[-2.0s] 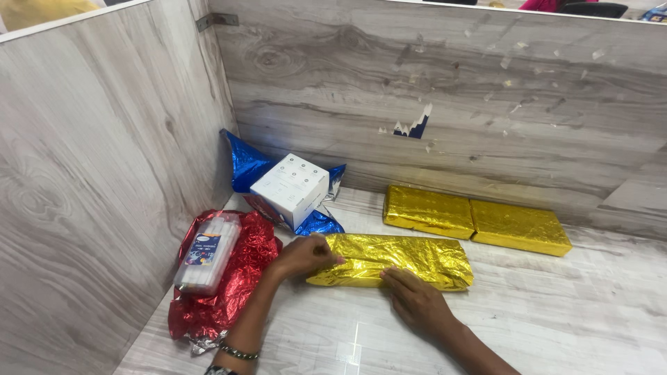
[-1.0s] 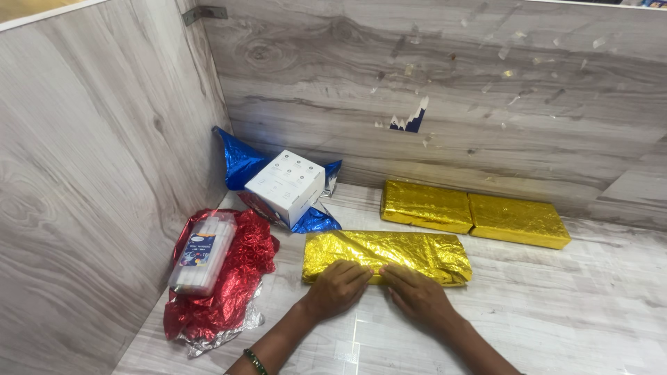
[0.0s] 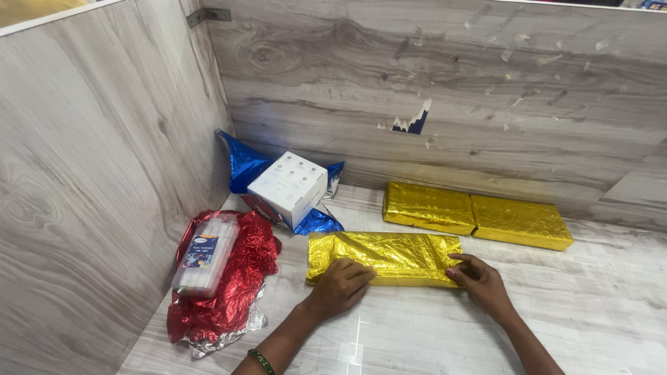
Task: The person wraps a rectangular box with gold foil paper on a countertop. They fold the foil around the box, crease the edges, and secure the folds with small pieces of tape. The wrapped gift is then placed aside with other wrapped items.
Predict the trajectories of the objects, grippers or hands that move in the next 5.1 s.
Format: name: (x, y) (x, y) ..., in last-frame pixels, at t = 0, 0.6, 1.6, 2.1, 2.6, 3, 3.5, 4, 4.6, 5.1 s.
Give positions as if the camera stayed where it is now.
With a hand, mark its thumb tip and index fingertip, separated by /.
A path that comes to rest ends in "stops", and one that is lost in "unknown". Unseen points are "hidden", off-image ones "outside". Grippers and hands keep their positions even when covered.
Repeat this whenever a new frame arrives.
small piece of clear tape: hidden hidden hidden (455, 62) (442, 111) (377, 268) (365, 267) (351, 270) (349, 265) (347, 265)
left hand: (367, 286)/(374, 274) (368, 283)/(372, 275) (369, 283)/(373, 274) (369, 283)/(374, 275) (368, 281)/(372, 274) (367, 279)/(371, 272) (367, 273)/(359, 256) (359, 271)/(352, 249) (347, 264)/(341, 244) (348, 264)/(340, 245)
right hand: (449, 273)/(449, 258) (428, 277)/(422, 263) (418, 222)/(413, 213) (455, 61)/(461, 53) (449, 103)/(456, 85) (385, 265)/(378, 241) (369, 263)/(363, 242) (357, 268)/(352, 243) (352, 267)/(349, 241) (352, 268)/(351, 245)

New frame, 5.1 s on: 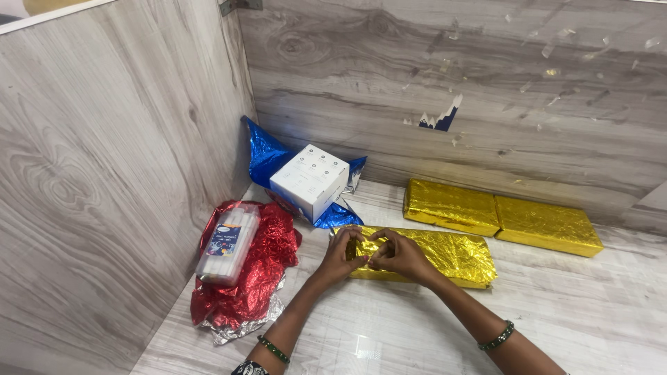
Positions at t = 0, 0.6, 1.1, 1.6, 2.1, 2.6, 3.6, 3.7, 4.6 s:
left hand: (368, 259)/(361, 240) (365, 257)/(361, 244) (365, 255)/(362, 245) (365, 255)/(360, 245) (365, 267)/(362, 245) (363, 268)/(367, 258) stops
right hand: (373, 264)/(372, 240) (372, 265)/(371, 261) (367, 282)/(367, 261) (369, 274)/(367, 262) (369, 277)/(369, 256) (370, 285)/(374, 244) (371, 275)/(373, 262) (375, 275)/(374, 260) (376, 290)/(376, 265)

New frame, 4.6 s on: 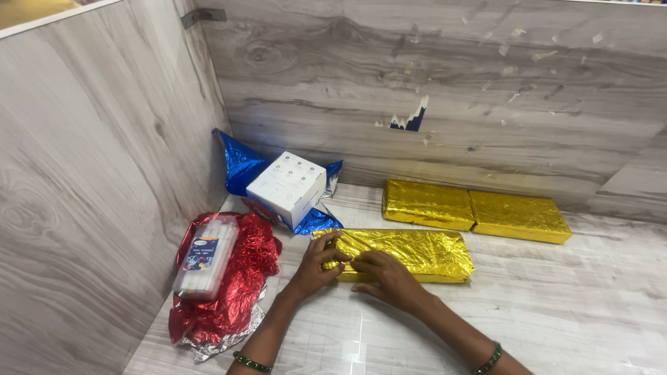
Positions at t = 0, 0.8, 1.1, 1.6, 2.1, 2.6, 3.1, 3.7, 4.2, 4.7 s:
small strip of clear tape: hidden hidden hidden hidden (494, 81) (417, 230) (397, 259) (398, 259) (399, 253) (398, 263)
left hand: (344, 269)/(347, 261) (346, 264)/(344, 260) (394, 283)/(396, 269) (391, 276)/(393, 269) (391, 277)/(393, 269) (387, 268)/(387, 259) (390, 274)/(395, 264) (394, 283)/(402, 273) (395, 284)/(402, 271) (389, 279)/(395, 265)
right hand: (356, 292)/(354, 267) (387, 270)/(387, 240) (395, 257)/(389, 241) (476, 121)/(487, 107) (502, 81)/(507, 86) (424, 219)/(411, 204) (403, 259)/(397, 246) (402, 259)/(402, 248) (398, 242)/(407, 238) (403, 269)/(405, 261)

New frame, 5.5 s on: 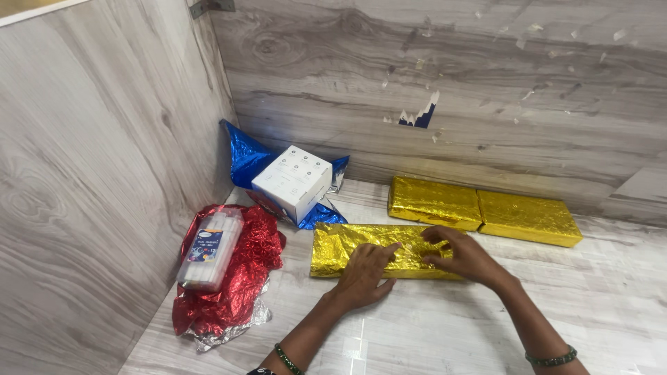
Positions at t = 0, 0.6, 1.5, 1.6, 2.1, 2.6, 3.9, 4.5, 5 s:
long box in crinkled gold foil: (394, 251) (392, 250) (387, 263) (378, 262) (368, 271) (362, 282) (369, 263) (376, 250) (374, 240)
left hand: (394, 280)/(399, 243) (393, 284)/(398, 252) (365, 254)/(352, 235) (365, 256)/(348, 231) (373, 269)/(350, 226) (385, 312)/(383, 270) (394, 287)/(385, 250) (351, 259)/(345, 244) (363, 291)/(348, 268)
right hand: (425, 261)/(424, 237) (436, 241)/(425, 219) (419, 270)/(410, 261) (413, 275)/(404, 261) (413, 252)/(402, 253) (386, 209)/(384, 219) (403, 243)/(396, 229) (402, 293)/(399, 271) (379, 310)/(368, 293)

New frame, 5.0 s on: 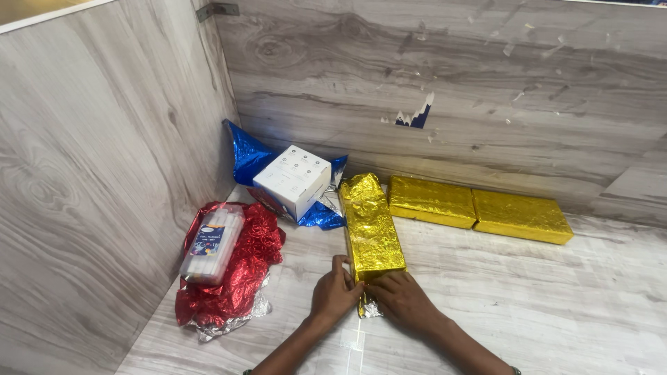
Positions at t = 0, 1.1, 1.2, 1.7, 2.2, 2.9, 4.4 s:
left hand: (362, 284)/(348, 262) (361, 286)/(361, 275) (362, 286)/(361, 275) (366, 288)/(364, 276) (373, 277)/(370, 249) (383, 277)/(382, 258) (378, 279)/(395, 274)
right hand: (377, 303)/(367, 287) (362, 308)/(366, 288) (365, 306)/(368, 288) (374, 310)/(375, 304) (403, 267)/(407, 262) (386, 285)/(399, 269) (410, 284)/(419, 274)

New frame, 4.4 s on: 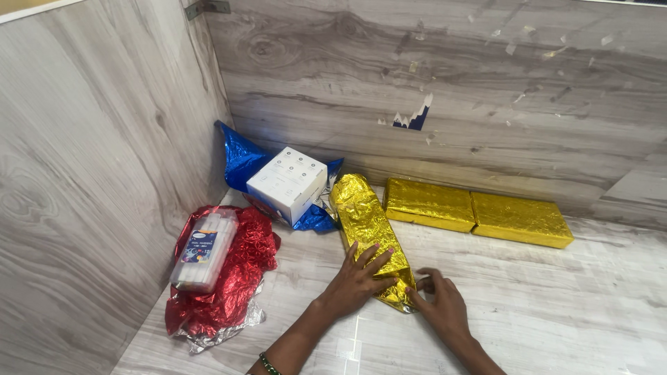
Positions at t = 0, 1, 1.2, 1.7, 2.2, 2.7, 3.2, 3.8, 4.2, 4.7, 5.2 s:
left hand: (377, 286)/(394, 280) (381, 289)/(392, 285) (381, 289)/(393, 283) (380, 288)/(384, 283) (378, 280)/(387, 261) (380, 285)/(392, 278) (381, 284)/(401, 274) (377, 278)/(382, 262) (378, 278)/(381, 264) (369, 287)/(381, 270) (378, 278)/(383, 255)
right hand: (410, 290)/(418, 279) (410, 293)/(420, 271) (405, 292)/(406, 274) (401, 299)/(406, 285) (392, 303)/(393, 284) (404, 287)/(419, 273) (408, 289)/(410, 277) (395, 305)/(392, 272) (392, 294)/(389, 282) (399, 284)/(394, 273) (393, 278)/(388, 268)

